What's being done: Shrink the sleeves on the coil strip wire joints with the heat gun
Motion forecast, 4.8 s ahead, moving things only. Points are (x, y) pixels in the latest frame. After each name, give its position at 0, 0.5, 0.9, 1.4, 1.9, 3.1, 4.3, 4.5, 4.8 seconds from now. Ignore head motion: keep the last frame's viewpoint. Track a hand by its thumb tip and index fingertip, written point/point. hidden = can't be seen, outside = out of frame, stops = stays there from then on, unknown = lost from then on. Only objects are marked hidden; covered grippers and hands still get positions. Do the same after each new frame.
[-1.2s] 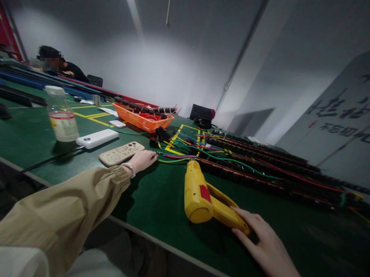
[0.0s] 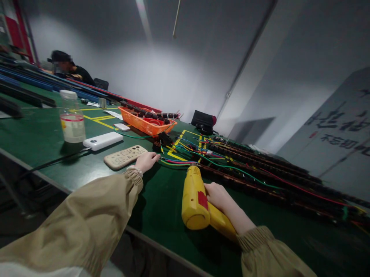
yellow heat gun: (197, 201) (166, 201) (157, 201) (175, 200) (196, 200) (161, 204) (196, 198) (195, 200) (194, 202)
right hand: (199, 195)/(201, 191) (173, 192)/(175, 186) (167, 193)/(170, 186) (182, 194)/(184, 188) (201, 195)/(204, 190) (171, 193)/(173, 187) (204, 195)/(206, 189) (203, 196)/(206, 190) (202, 196)/(204, 192)

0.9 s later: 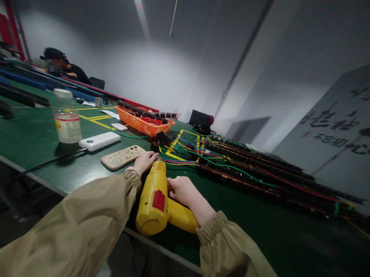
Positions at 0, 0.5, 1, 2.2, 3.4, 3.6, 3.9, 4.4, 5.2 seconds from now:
yellow heat gun: (156, 202) (174, 200) (194, 199) (160, 204) (194, 197) (194, 200) (193, 201) (165, 209) (163, 206)
right hand: (165, 193)/(168, 185) (181, 194)/(183, 188) (200, 194)/(202, 190) (170, 193)/(172, 187) (203, 194)/(205, 188) (202, 195)/(204, 190) (200, 196)/(202, 191) (176, 199)/(179, 192) (175, 198)/(177, 191)

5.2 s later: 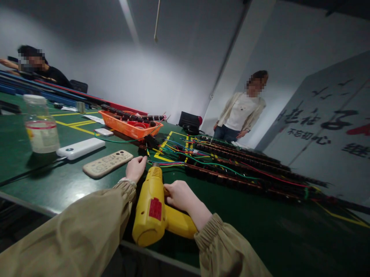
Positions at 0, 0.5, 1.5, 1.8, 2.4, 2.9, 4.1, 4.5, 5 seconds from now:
yellow heat gun: (151, 209) (176, 199) (175, 203) (158, 211) (148, 212) (155, 210) (184, 199) (178, 202) (149, 210)
right hand: (163, 199)/(166, 192) (184, 195)/(186, 190) (182, 197)/(184, 192) (166, 200)/(169, 194) (159, 200)/(163, 193) (165, 200)/(168, 193) (190, 194)/(193, 189) (183, 196)/(185, 190) (159, 198)/(163, 191)

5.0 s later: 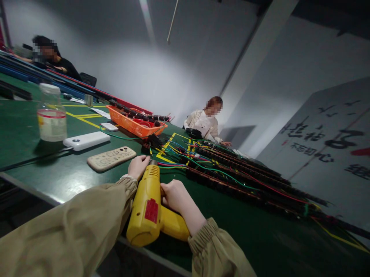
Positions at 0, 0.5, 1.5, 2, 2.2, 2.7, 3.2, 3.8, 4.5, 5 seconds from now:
yellow heat gun: (147, 209) (152, 208) (180, 199) (180, 200) (179, 200) (159, 202) (156, 201) (168, 199) (180, 198) (162, 203)
left hand: (150, 157)/(147, 165) (150, 156)/(148, 165) (151, 159)/(149, 167) (153, 162)/(153, 164) (154, 163)/(154, 161) stops
right hand: (159, 198)/(162, 191) (162, 199)/(165, 193) (187, 197)/(190, 192) (187, 196)/(190, 191) (187, 195)/(190, 191) (168, 193)/(172, 187) (166, 193)/(170, 187) (176, 194)/(179, 189) (187, 194)/(190, 190) (169, 194)/(173, 189)

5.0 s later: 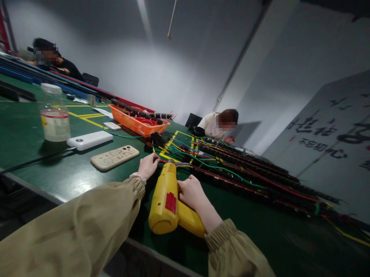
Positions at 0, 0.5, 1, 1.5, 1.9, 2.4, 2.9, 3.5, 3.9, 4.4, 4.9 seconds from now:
yellow heat gun: (166, 202) (158, 201) (179, 197) (185, 204) (164, 202) (170, 198) (186, 201) (181, 204) (170, 200) (157, 196) (169, 194)
left hand: (158, 159)/(159, 160) (158, 159)/(160, 160) (159, 159)/(160, 160) (158, 159)/(159, 160) (159, 159)/(160, 160) (158, 159)/(160, 159) (158, 159)/(159, 161) (158, 162)/(159, 161) (160, 154)/(159, 153) stops
right hand: (173, 193)/(177, 188) (168, 193)/(172, 187) (186, 194)/(189, 189) (189, 198)/(192, 193) (172, 194)/(176, 189) (179, 193)/(181, 188) (193, 196)/(196, 192) (188, 197)/(191, 192) unknown

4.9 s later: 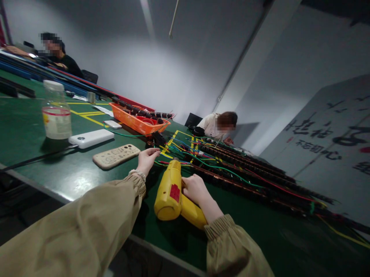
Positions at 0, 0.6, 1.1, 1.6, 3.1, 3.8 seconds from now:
yellow heat gun: (171, 193) (182, 191) (165, 195) (155, 192) (165, 193) (155, 189)
left hand: (161, 152)/(161, 150) (161, 152)/(160, 150) (160, 151)/(159, 150) (157, 148)/(159, 149) (156, 154)/(156, 152) (150, 149)/(157, 150)
right hand: (179, 189)/(181, 184) (189, 189)/(192, 185) (174, 189)/(177, 183) (166, 187)/(169, 181) (175, 188)/(177, 183) (166, 186)/(168, 180)

